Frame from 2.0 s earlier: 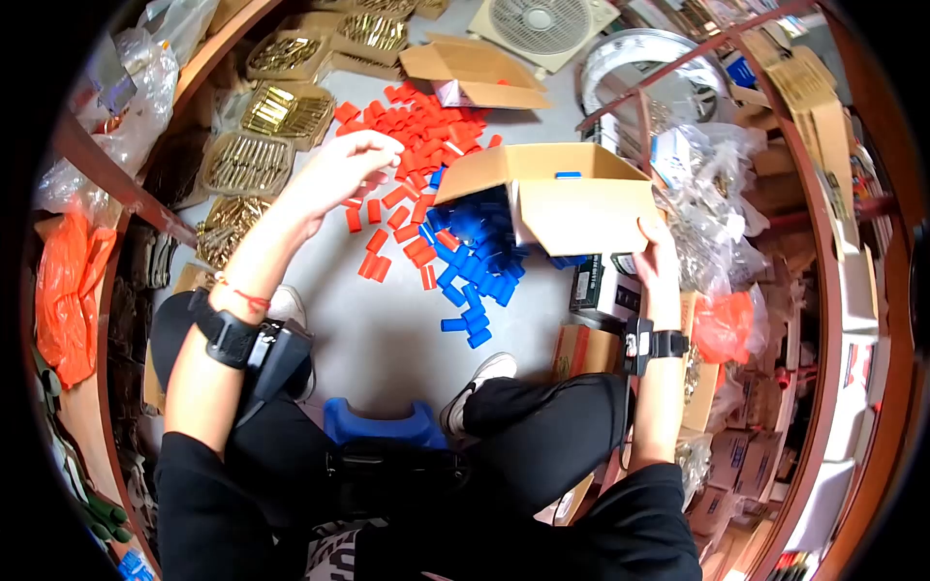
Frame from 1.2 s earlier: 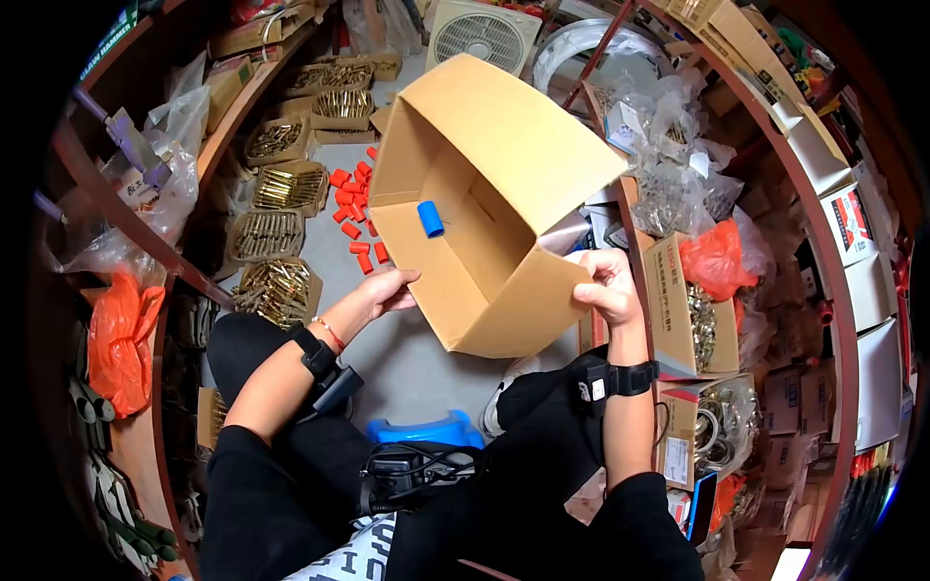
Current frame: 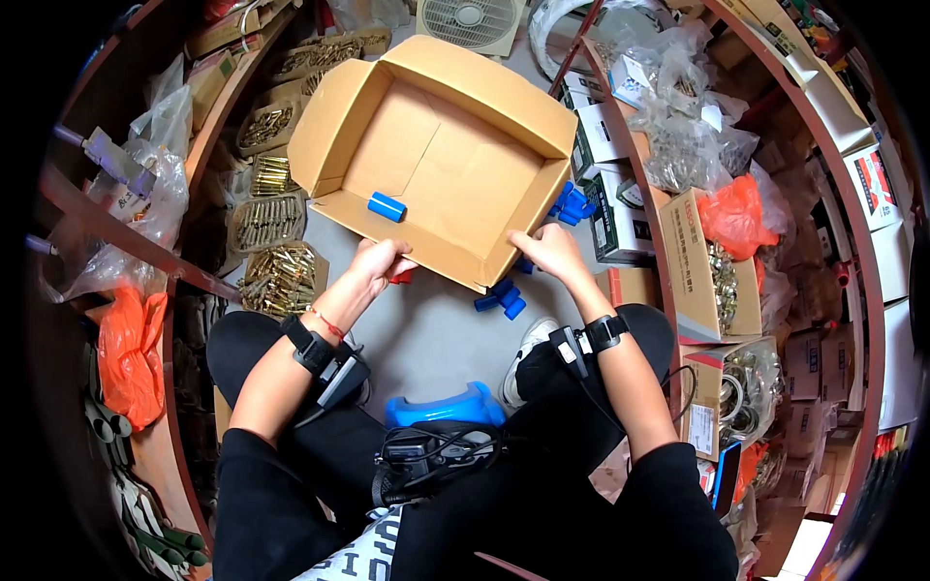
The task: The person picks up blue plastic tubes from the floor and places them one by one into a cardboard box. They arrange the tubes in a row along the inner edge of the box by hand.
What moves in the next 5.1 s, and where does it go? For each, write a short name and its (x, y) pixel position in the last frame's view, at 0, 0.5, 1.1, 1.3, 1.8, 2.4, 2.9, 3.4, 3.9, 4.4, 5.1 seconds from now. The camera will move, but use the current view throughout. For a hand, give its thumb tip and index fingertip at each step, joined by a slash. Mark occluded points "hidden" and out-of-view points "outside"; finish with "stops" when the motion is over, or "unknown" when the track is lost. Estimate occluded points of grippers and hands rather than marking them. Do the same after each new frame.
open brown cardboard box: (436, 163) (447, 165) (454, 193) (446, 214) (448, 257) (428, 330) (426, 325) (428, 339) (431, 324) (424, 324) (417, 318)
blue plastic tube: (387, 206) (393, 197) (420, 223) (410, 250) (420, 289) (413, 375) (413, 371) (416, 379) (415, 364) stops
left hand: (407, 244)/(406, 233) (409, 241)/(403, 232) (365, 211)/(329, 182) (366, 214)/(327, 188) (374, 261)/(365, 241) (362, 350)/(365, 349) (361, 353)/(366, 346) (361, 353)/(365, 351) (368, 351)/(371, 350) (364, 353)/(365, 352) (357, 352)/(362, 348)
right hand: (512, 235)/(530, 244) (511, 250)/(508, 237) (536, 245)/(531, 246) (529, 253)/(525, 252) (521, 283)/(518, 280) (499, 348)/(502, 352) (472, 292)/(462, 254) (461, 287)/(463, 284) (465, 277)/(461, 256) (487, 316)/(499, 303) (481, 309)/(481, 299)

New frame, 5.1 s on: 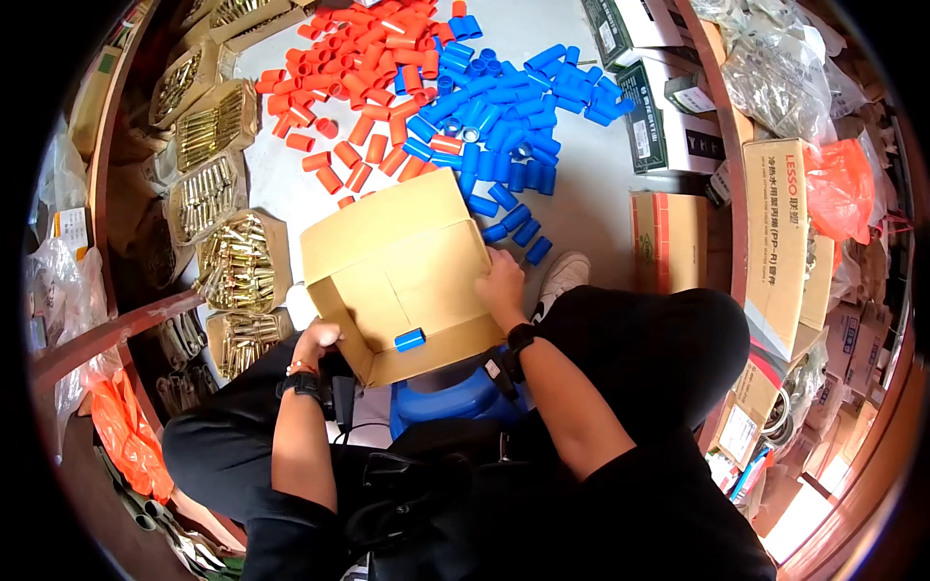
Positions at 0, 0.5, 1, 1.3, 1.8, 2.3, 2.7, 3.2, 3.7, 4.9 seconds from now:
open brown cardboard box: (404, 283) (419, 288) (418, 288) (418, 284) (422, 288) (427, 299) (425, 294) stops
blue plastic tube: (410, 340) (416, 346) (413, 345) (412, 343) (410, 343) (414, 346) (414, 345) (414, 354) stops
blue plastic tube: (538, 250) (538, 250) (538, 250) (538, 250) (538, 250) (538, 250) (538, 250) (538, 250) (541, 262) (448, 293)
left hand: (341, 334)/(347, 324) (353, 329)/(354, 324) (356, 314)/(352, 303) (356, 277)/(347, 224) (351, 273)/(365, 239) (358, 274)/(373, 250) (361, 273)/(368, 240) (355, 270)/(354, 240) (375, 304)/(382, 297) (409, 344)/(404, 358)
right hand: (487, 268)/(487, 251) (497, 274)/(499, 262) (491, 272)/(502, 260) (493, 267)/(506, 254) (496, 267)/(506, 254) (499, 275)/(508, 260) (498, 272)/(508, 259) (514, 257)/(529, 259) (540, 260)/(550, 243) (463, 289)/(458, 285)

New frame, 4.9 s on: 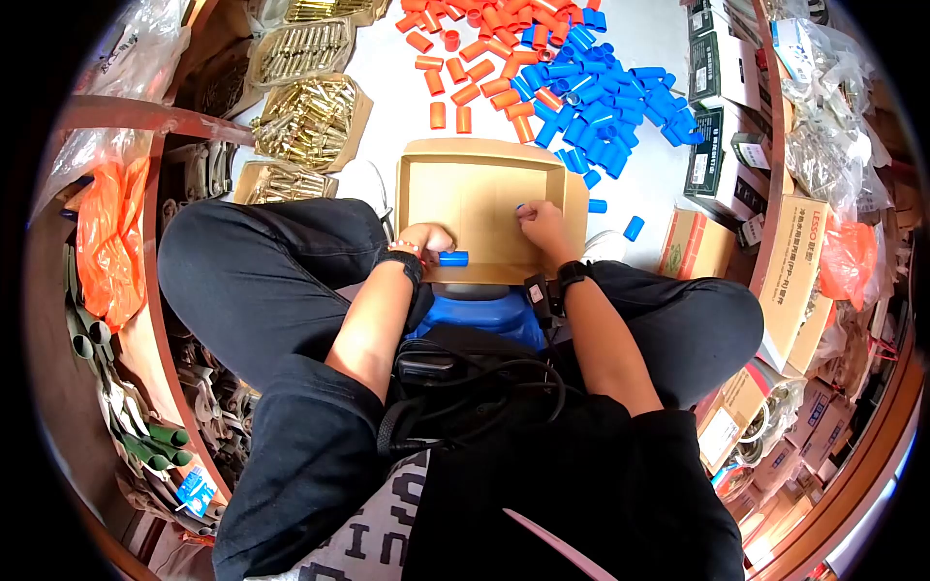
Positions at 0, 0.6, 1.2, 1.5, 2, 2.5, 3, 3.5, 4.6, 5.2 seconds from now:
blue plastic tube: (453, 259) (470, 253) (470, 195) (443, 177) (416, 176) (414, 170) stops
blue plastic tube: (520, 209) (535, 188) (537, 188) (532, 182) (525, 180) (462, 181) (437, 166) stops
left hand: (453, 249)/(439, 265) (469, 241)/(466, 249) (468, 202)/(468, 209) (451, 185)/(447, 191) (438, 193)/(426, 191) (438, 203)/(428, 183) (443, 215)/(434, 202) (434, 191)/(424, 186) (429, 191)/(431, 183) (560, 166)/(568, 175)
right hand: (526, 216)/(522, 212) (525, 229)/(526, 225) (527, 217)/(535, 211) (516, 197)/(524, 194) (526, 182)/(527, 182) (469, 183)/(468, 190) (430, 176)/(433, 167) (448, 176)/(456, 169) (450, 187)/(453, 182) (587, 174)/(580, 171)

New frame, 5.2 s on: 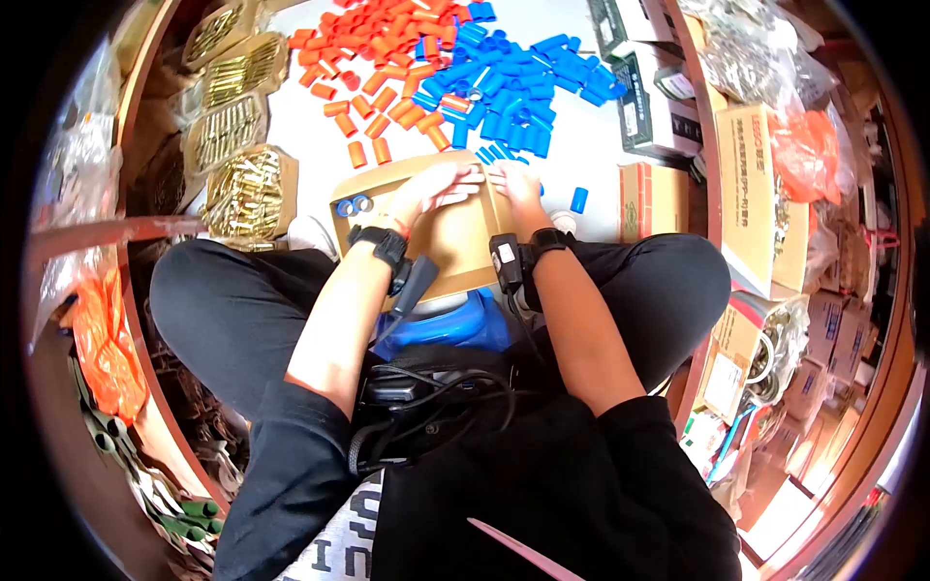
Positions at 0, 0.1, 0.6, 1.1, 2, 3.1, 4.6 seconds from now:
blue plastic tube: (541, 189) (539, 189) (532, 190) (542, 190) (427, 173) (389, 202) (376, 196)
left hand: (467, 166)/(479, 171) (506, 162)/(515, 168) (531, 186)/(531, 187) (539, 174)/(538, 188) (438, 176)/(428, 178) (381, 210)/(389, 207) (378, 211)/(386, 207)
right hand: (502, 163)/(495, 163) (530, 175)/(525, 175) (545, 192)/(548, 187) (550, 190)/(552, 185) (457, 172)/(447, 165) (393, 203)/(401, 213) (400, 202)/(405, 203)

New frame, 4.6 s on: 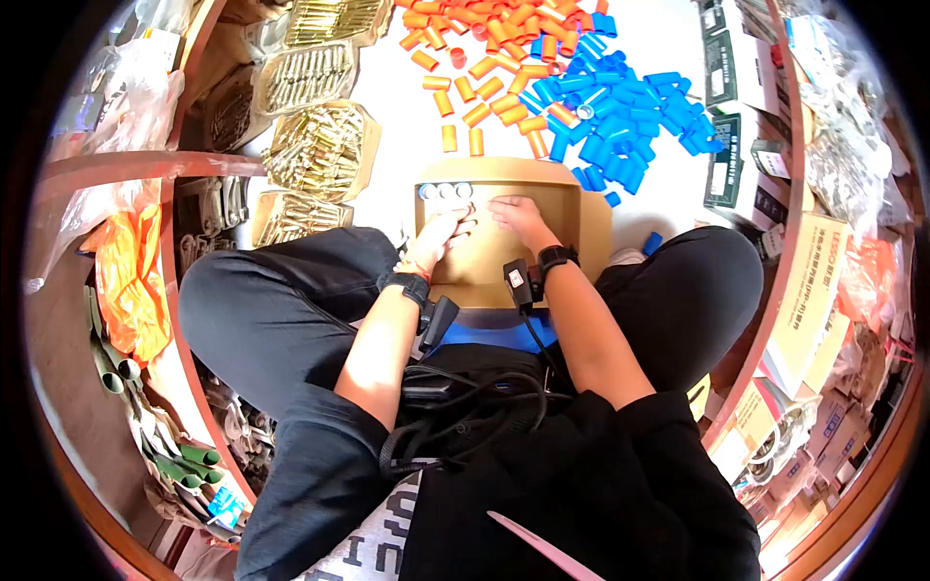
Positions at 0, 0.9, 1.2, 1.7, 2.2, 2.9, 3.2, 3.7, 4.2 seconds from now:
blue plastic tube: (652, 244) (652, 244) (652, 244) (652, 244) (656, 242) (552, 144) (477, 173) (501, 208) (499, 212)
left hand: (466, 209)/(473, 205) (625, 197)/(625, 201) (658, 214)/(651, 212) (669, 229)/(663, 225) (666, 234)/(665, 229) (571, 161)/(544, 144) (488, 180)/(478, 179) (496, 220)/(495, 216) (490, 224)/(493, 222)
right hand: (489, 204)/(491, 205) (628, 225)/(627, 218) (635, 249)/(629, 244) (657, 265)/(655, 256) (660, 264)/(655, 255) (617, 143)/(585, 139) (523, 160)/(507, 159) (518, 210)/(513, 207) (517, 223)/(512, 213)

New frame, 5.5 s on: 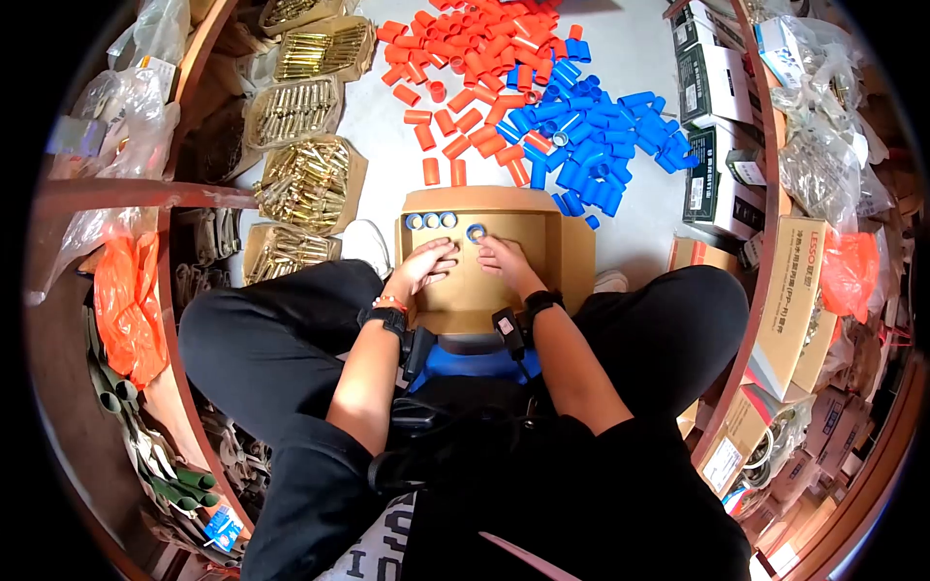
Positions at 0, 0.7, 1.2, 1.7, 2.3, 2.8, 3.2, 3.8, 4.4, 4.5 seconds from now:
blue plastic tube: (477, 232) (467, 220) (464, 218) (464, 218) (464, 218) (464, 218) (464, 218) (464, 218) hidden hidden
blue plastic tube: (591, 222) (591, 222) (591, 222) (591, 222) (591, 222) (591, 222) (596, 222) (560, 223) (497, 225) (497, 225)
left hand: (450, 246)/(450, 244) (445, 247)/(447, 245) (445, 245)/(447, 244) (500, 236)/(505, 236) (551, 245)/(550, 240) (602, 236)/(605, 233) (572, 233)/(578, 232) (526, 236)/(532, 237) (501, 231)/(497, 234) (499, 233)/(496, 235)
right hand: (479, 244)/(477, 245) (475, 225)/(472, 227) (472, 223)/(469, 226) (545, 219)/(561, 212) (560, 257)/(580, 247) (575, 236)/(577, 238) (598, 227)/(601, 223) (608, 202)/(609, 202) (512, 241)/(514, 236) (510, 243)/(512, 236)

